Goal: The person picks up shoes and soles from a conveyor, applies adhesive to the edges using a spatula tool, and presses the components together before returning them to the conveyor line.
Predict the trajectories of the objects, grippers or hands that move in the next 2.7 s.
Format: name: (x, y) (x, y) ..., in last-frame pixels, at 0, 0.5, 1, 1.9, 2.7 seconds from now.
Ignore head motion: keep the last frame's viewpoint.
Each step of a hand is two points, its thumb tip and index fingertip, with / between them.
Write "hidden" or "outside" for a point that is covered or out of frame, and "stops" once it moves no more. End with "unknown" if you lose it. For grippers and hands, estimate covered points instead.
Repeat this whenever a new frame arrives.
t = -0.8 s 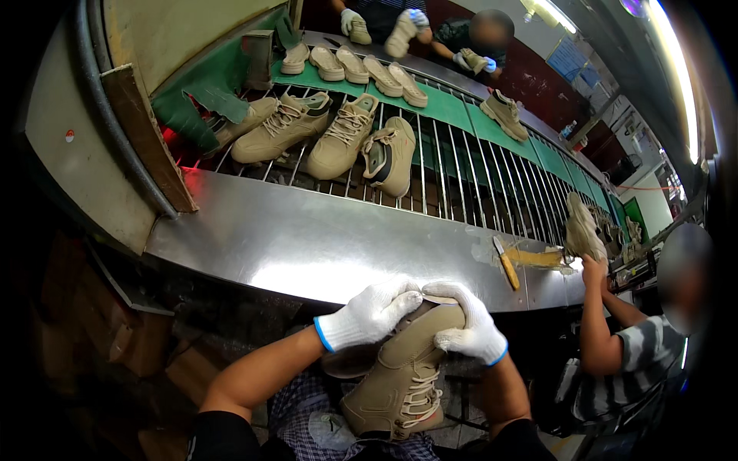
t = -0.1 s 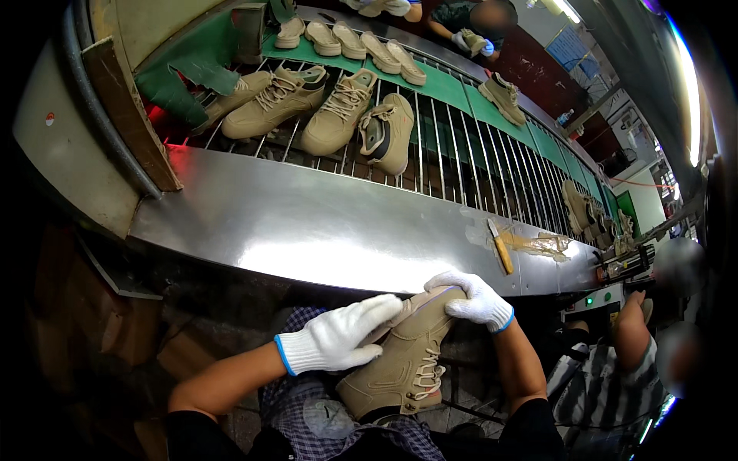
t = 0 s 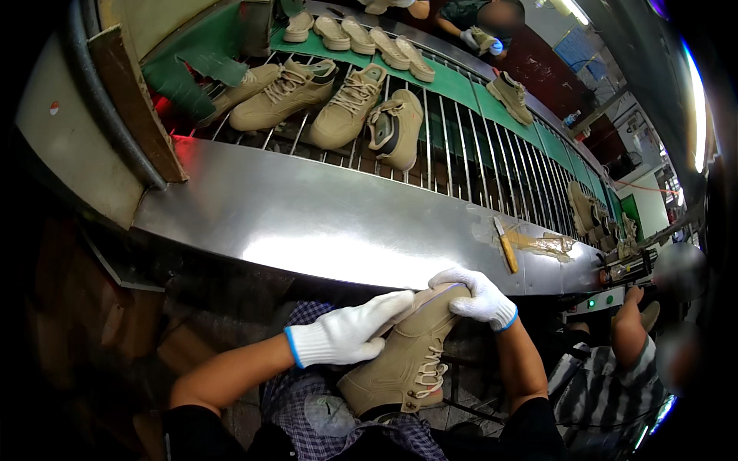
left hand: (381, 334)/(409, 295) (387, 333)/(417, 298) (374, 325)/(380, 297) (326, 295)/(343, 305) (388, 268)/(393, 271)
right hand: (447, 309)/(433, 284) (449, 318)/(434, 289) (442, 303)/(436, 252) (434, 358)/(506, 273) (374, 366)/(411, 307)

